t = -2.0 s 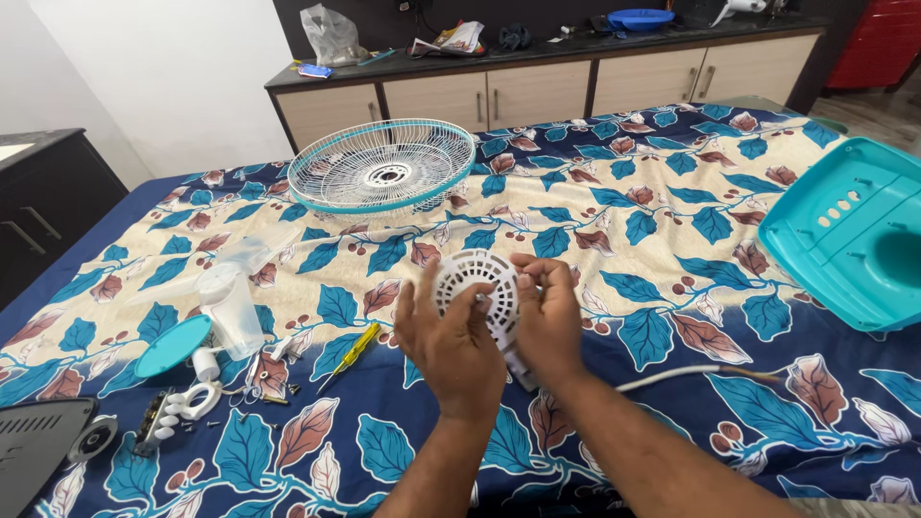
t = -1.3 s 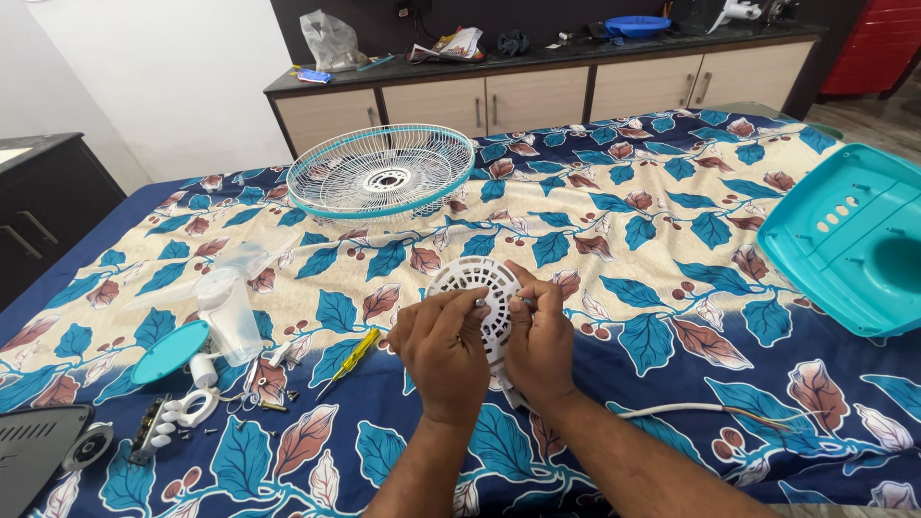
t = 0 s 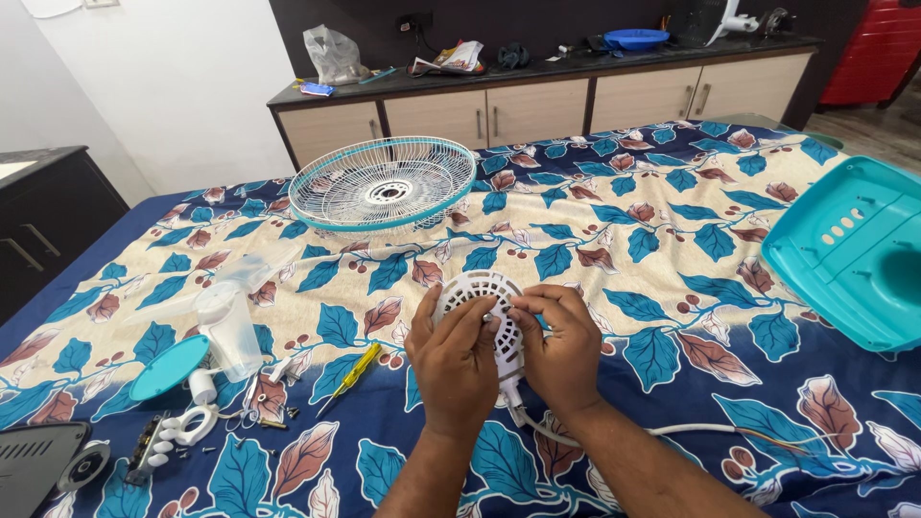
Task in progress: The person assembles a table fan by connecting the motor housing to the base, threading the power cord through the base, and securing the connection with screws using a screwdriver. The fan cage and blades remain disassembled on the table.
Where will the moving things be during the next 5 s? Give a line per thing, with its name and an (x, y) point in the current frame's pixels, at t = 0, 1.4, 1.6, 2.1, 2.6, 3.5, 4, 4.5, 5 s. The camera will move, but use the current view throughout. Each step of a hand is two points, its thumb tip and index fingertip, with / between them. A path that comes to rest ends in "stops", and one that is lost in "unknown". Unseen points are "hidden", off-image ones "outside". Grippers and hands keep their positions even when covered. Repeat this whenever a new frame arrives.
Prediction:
white fan motor housing: (479, 317) (446, 329) (434, 325) (398, 253) (415, 249) (405, 272) stops
white motor power cord: (673, 429) (673, 428) (661, 420) (554, 275) (557, 271) (529, 294) stops
left hand: (496, 318)/(494, 300) (444, 319)/(385, 300) (413, 313)/(371, 308) (366, 257)/(349, 263) (396, 256)/(363, 258) (324, 302)/(310, 304) (329, 374)/(344, 370) (269, 399)/(263, 381) (384, 316)/(365, 316)
right hand: (510, 309)/(516, 300) (509, 393)/(512, 385) (507, 422)/(526, 386) (552, 287)/(562, 289) (557, 288)/(574, 270) (545, 272)/(536, 266) (322, 376)/(322, 369) (301, 405)/(304, 393) (436, 323)/(454, 273)

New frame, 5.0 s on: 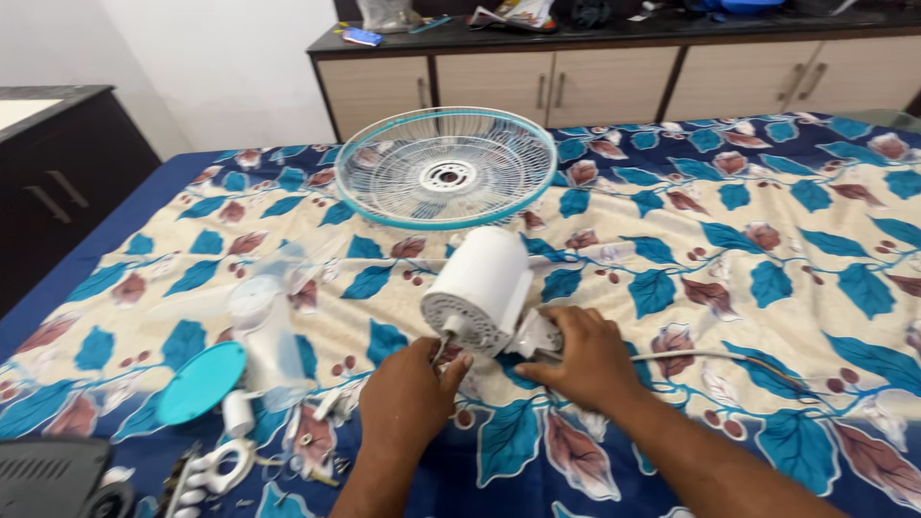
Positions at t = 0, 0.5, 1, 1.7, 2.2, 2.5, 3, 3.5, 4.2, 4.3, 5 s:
turquoise fan base with stand: outside outside outside outside outside outside (744, 367) (629, 312) (678, 293) (691, 312) (713, 334)
white motor power cord: (684, 354) (696, 360) (718, 371) (706, 431) stops
left hand: (464, 362)/(436, 354) (470, 340)/(464, 366) (474, 346)/(463, 353) (525, 358)/(502, 343) (563, 394)/(552, 388) (573, 405)/(566, 402) (549, 466)/(486, 375) (497, 423)/(534, 413) (563, 476)/(550, 413) (559, 472)/(562, 429) (575, 470)/(531, 397)
right hand: (523, 370)/(547, 307) (535, 354)/(548, 303) (554, 365)/(573, 333) (761, 326)/(813, 285) outside outside (813, 404)/(744, 396) (878, 449)/(763, 349) (873, 419)/(820, 343) (902, 414)/(821, 334) (791, 390)/(827, 361)

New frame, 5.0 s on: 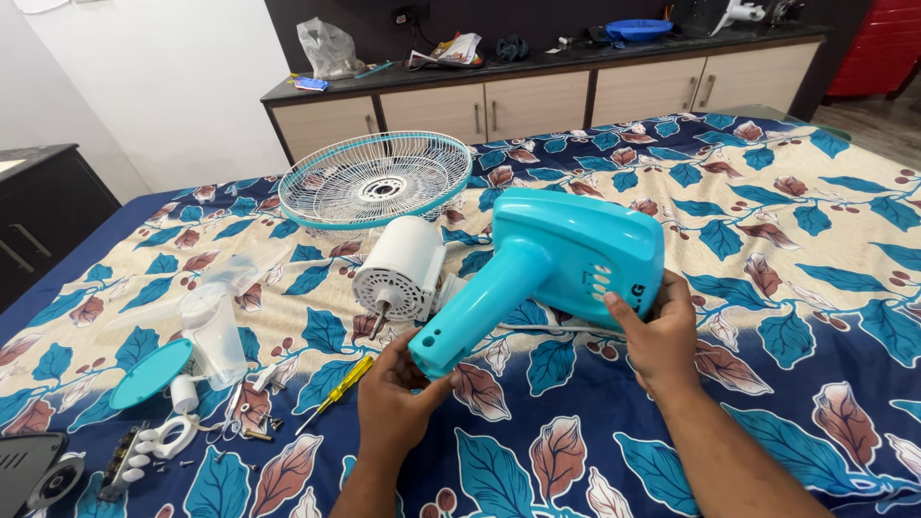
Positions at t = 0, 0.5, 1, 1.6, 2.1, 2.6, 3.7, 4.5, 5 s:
turquoise fan base with stand: (554, 263) (599, 249) (624, 240) (636, 250) (641, 262) stops
white motor power cord: (547, 328) (547, 328) (547, 328) (484, 410) (464, 368) (465, 385) (468, 406) (427, 391) (462, 340)
left hand: (456, 377)/(425, 331) (471, 386)/(463, 359) (582, 370)/(581, 317) (512, 407)/(502, 388) (484, 469)/(491, 443) (464, 387)/(451, 384) (470, 374)/(473, 377) (360, 406)/(356, 427) (389, 319)/(401, 304)
right hand: (612, 297)/(639, 274) (668, 276)/(666, 265) (679, 286)/(685, 261) (686, 300)/(700, 273) (711, 305)/(780, 279) (485, 423)/(469, 374) (468, 357)/(463, 382) (461, 350)/(475, 371) (463, 368)/(471, 385)

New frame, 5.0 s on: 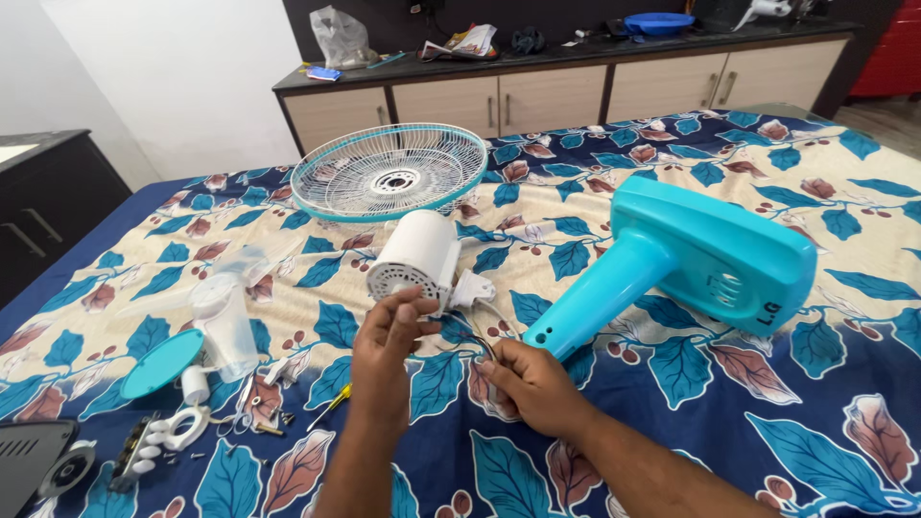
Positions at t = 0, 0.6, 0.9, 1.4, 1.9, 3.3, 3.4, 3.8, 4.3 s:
white motor power cord: (481, 334) (489, 349) (471, 358) (476, 360) (481, 354) stops
left hand: (408, 310)/(419, 296) (486, 355)/(490, 343) (486, 358)/(480, 362) (488, 362)/(480, 359) (484, 366)/(477, 373) (469, 354)/(465, 363) (472, 357)/(470, 366) (485, 370)/(478, 378) (474, 359)/(476, 335)
right hand: (481, 363)/(488, 380) (503, 346)/(497, 351) (511, 334)/(512, 339) (510, 343)/(507, 347) (500, 340)/(519, 313) (492, 361)/(516, 355) (497, 355)/(517, 366) (508, 368)/(492, 339) (493, 365)/(501, 351)

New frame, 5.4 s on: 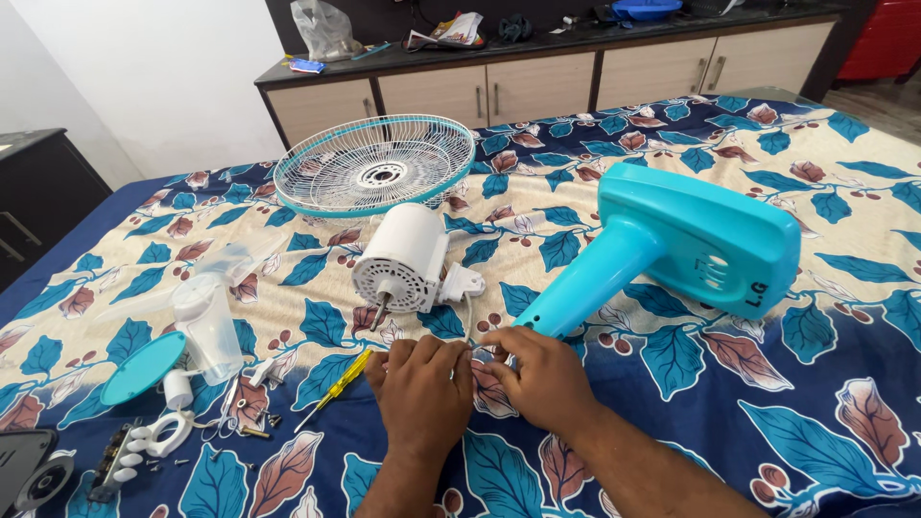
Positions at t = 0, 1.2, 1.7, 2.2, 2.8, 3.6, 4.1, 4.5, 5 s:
turquoise fan base with stand: (662, 246) (664, 241) (656, 246) (643, 250) (644, 253) stops
left hand: (467, 354)/(464, 351) (475, 361)/(468, 355) (488, 358)/(481, 351) (488, 360)/(480, 366) (471, 363)/(461, 377) (485, 364)/(480, 368) (503, 370)/(502, 373) stops
right hand: (485, 366)/(484, 340) (581, 337)/(531, 286) (548, 320)/(552, 276) (531, 335)/(524, 293) (527, 337)/(524, 293) (542, 341)/(524, 301) (510, 379)/(517, 364) (510, 363)/(530, 370) (513, 373)/(518, 366)

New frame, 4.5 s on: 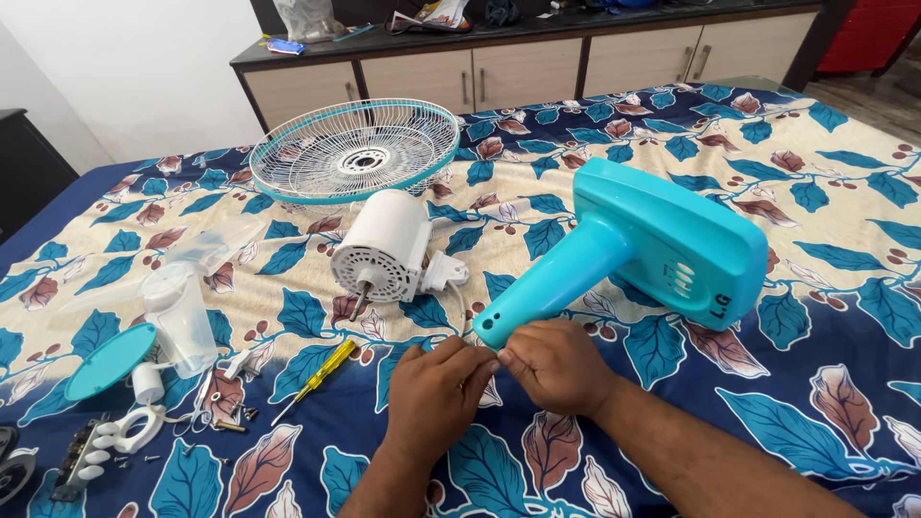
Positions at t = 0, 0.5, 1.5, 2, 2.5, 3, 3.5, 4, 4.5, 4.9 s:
turquoise fan base with stand: (635, 246) (635, 246) (635, 246) (635, 246) (635, 246) (635, 246) (635, 246) (639, 246) (656, 236) (658, 237)
left hand: (497, 364)/(490, 361) (492, 361)/(484, 362) (492, 361)/(486, 360) (494, 361)/(486, 359) (496, 358)/(495, 349) (505, 364)/(498, 362) (500, 364)/(494, 357) (470, 350)/(463, 349) (463, 336)/(457, 336) (503, 313)/(497, 315)
right hand: (497, 352)/(518, 359) (500, 362)/(506, 355) (498, 365)/(498, 344) (503, 348)/(519, 354) (512, 344)/(517, 360) (507, 356)/(520, 368) (509, 357)/(517, 365) (534, 341)/(499, 295) (531, 313)/(518, 273) (539, 303)/(542, 259)

